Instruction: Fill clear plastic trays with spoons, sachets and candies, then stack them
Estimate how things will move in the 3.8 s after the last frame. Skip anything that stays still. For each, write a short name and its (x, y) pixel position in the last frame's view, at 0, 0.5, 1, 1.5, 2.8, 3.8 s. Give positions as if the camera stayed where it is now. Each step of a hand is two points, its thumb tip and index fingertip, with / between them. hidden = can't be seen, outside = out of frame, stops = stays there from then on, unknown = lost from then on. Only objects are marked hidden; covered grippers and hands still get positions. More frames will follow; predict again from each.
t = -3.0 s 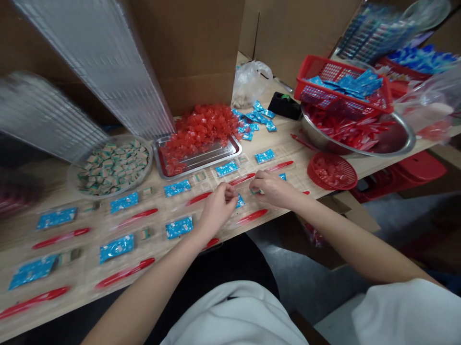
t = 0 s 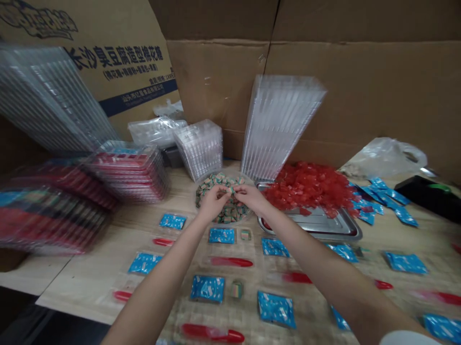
right hand: (234, 195)/(227, 193) (234, 190)/(234, 187) (238, 187)/(235, 188) (238, 193)/(237, 193) (231, 191)/(230, 194) (229, 197)/(232, 198)

